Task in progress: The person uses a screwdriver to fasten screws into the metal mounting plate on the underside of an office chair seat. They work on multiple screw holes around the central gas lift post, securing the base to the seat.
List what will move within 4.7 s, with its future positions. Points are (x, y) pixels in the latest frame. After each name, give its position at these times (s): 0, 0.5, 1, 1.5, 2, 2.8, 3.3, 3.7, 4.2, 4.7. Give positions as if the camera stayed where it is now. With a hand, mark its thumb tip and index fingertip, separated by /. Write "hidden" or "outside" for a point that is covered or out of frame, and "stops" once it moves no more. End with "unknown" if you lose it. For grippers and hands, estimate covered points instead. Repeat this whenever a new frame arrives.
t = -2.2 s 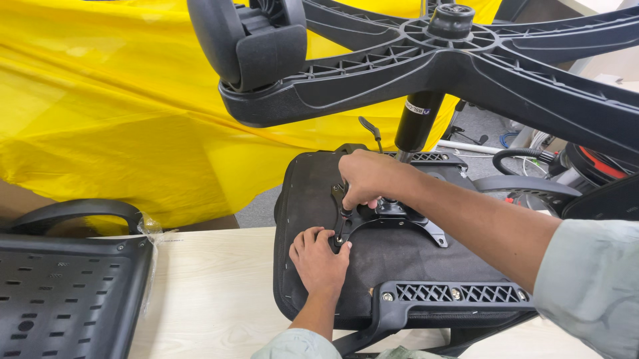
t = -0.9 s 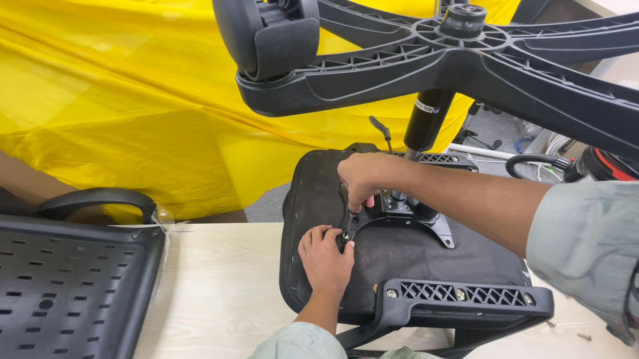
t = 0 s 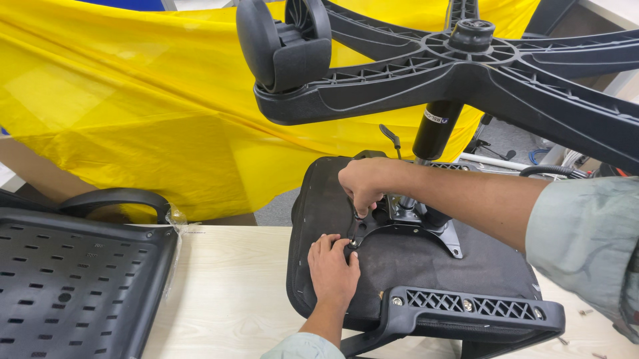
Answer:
red and black screwdriver: (359, 215) (360, 214) hidden hidden hidden (366, 207) (363, 204) (364, 203) (358, 207) hidden
left hand: (354, 255)/(347, 242) (341, 254)/(310, 238) (335, 248)/(290, 258) (333, 247)/(286, 255) (329, 244)/(280, 255) (325, 243)/(277, 255) stops
right hand: (367, 214)/(371, 206) (373, 214)/(363, 207) (356, 214)/(340, 209) (369, 213)/(358, 200) (365, 209)/(353, 197) (367, 205)/(362, 195) (358, 209)/(364, 205) (379, 210)/(379, 200) (380, 199)/(374, 195) (373, 207)/(366, 203)

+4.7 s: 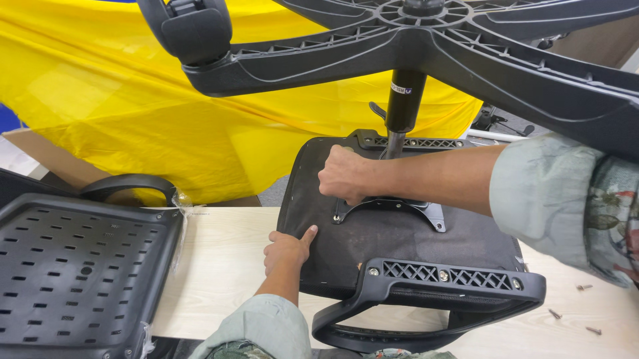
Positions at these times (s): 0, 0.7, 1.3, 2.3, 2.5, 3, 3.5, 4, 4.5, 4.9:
red and black screwdriver: hidden hidden hidden hidden (345, 171) (349, 165) (330, 186) (347, 165) hidden hidden
right hand: (357, 190)/(350, 186) (342, 193)/(339, 187) (340, 197)/(336, 191) (354, 197)/(350, 193) (348, 204)/(349, 197) (343, 197)/(348, 196) (340, 217)/(345, 208) (339, 198)/(348, 196) (344, 195)/(346, 198) (341, 204)/(350, 204)

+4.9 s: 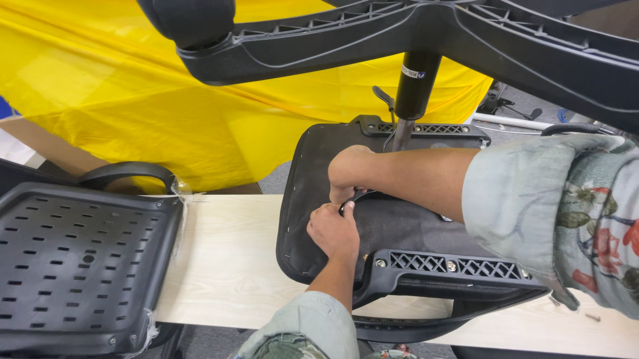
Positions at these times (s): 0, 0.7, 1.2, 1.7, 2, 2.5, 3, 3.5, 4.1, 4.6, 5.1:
red and black screwdriver: hidden (339, 182) (344, 183) (343, 178) (339, 183) (341, 176) (345, 174) (357, 192) (470, 235) (516, 243) (570, 294)
left hand: (351, 204)/(342, 209) (345, 203)/(339, 209) (310, 216)/(286, 241) (309, 217)/(287, 243) (308, 218)/(284, 243) (307, 219)/(283, 243) (306, 219)/(283, 244) (304, 216)/(281, 241) (356, 231)/(336, 212) (412, 257)/(396, 221) (455, 276)/(445, 223)
right hand: (352, 194)/(362, 194) (352, 182)/(342, 182) (347, 185)/(341, 181) (342, 186)/(343, 179) (339, 184)/(336, 178) (337, 180)/(344, 173) (337, 176)/(339, 173) (360, 189)/(376, 187) (478, 240)/(482, 250) (521, 261)/(520, 245) (559, 308)/(557, 309)

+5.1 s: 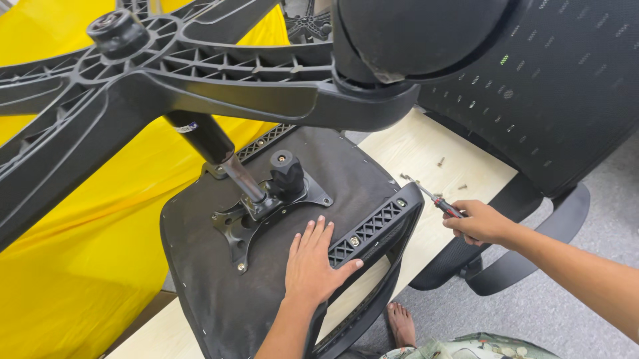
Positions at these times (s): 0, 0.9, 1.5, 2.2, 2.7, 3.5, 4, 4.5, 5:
red and black screwdriver: (444, 206) (460, 223) (450, 222) (450, 230) (451, 244) (450, 235) (440, 212) (429, 213) (432, 212)
small metal screw: (437, 195) (437, 195) (431, 192) (435, 199) (437, 214) (431, 204) (414, 167) (397, 169) (408, 158)
left hand: (360, 264)/(327, 223) (392, 225)/(359, 184) (391, 225)/(359, 186) (392, 224)/(363, 187) (393, 226)/(363, 186) (394, 226)/(363, 186) (394, 225)/(362, 186) (393, 226)/(356, 182) (387, 226)/(371, 199)
right hand: (444, 223)/(445, 223) (455, 223)/(455, 231) (447, 227)/(446, 231) (449, 231)/(445, 239) (455, 243)/(447, 248) (457, 240)/(447, 241) (449, 229)/(440, 215) (440, 232)/(428, 215) (441, 211)/(432, 223)

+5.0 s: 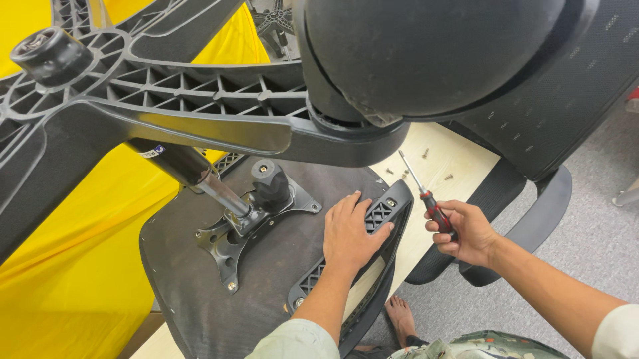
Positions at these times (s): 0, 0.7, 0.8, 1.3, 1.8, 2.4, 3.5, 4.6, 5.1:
red and black screwdriver: (431, 205) (452, 209) (451, 207) (448, 213) (445, 219) (446, 211) (400, 223) (393, 181) (384, 208)
small metal screw: (401, 153) hidden hidden hidden hidden (428, 178) (339, 205) hidden hidden
left hand: (388, 227)/(368, 200) (386, 223)/(369, 198) (384, 222)/(369, 199) (382, 218)/(365, 198) (385, 220)/(369, 195) (388, 220)/(367, 194) (358, 205)/(327, 186) (324, 235)/(322, 218) (306, 232)/(288, 221)
right hand: (440, 204)/(432, 217) (453, 209)/(448, 214) (451, 206)/(447, 210) (463, 177)/(444, 191) (445, 218)/(441, 223) (449, 217)/(444, 220) (418, 232)/(406, 231) (407, 175)/(405, 187) (347, 181)/(361, 189)

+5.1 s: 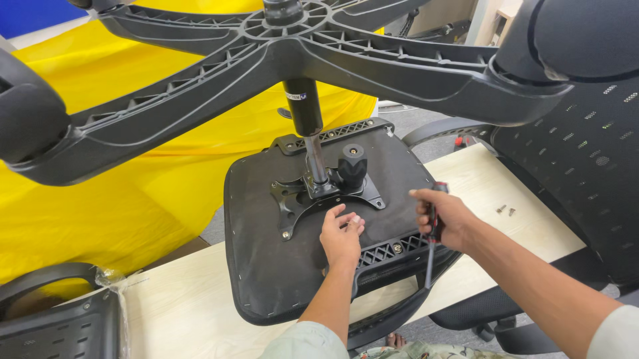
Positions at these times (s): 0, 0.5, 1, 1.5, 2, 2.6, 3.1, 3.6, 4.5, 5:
red and black screwdriver: (433, 227) (393, 254) (398, 256) (403, 253) (401, 250) (400, 241) (401, 238) (405, 234) (404, 235) (403, 240)
left hand: (355, 218)/(344, 203) (349, 225)/(341, 202) (358, 224)/(350, 213) (360, 220)/(363, 226) (354, 210)/(352, 229) (354, 221)/(356, 229) (351, 229)/(355, 232) (356, 222)/(359, 231) (345, 213)/(350, 229) (359, 217)/(360, 222)
right hand: (412, 190)/(421, 203) (359, 230)/(357, 229) (359, 230)/(362, 232) (371, 229)/(372, 235) (364, 234)/(370, 238) (365, 229)/(368, 234) (368, 229)/(371, 235) (372, 230)/(377, 234) (372, 238)/(377, 242) (370, 228)/(375, 234)

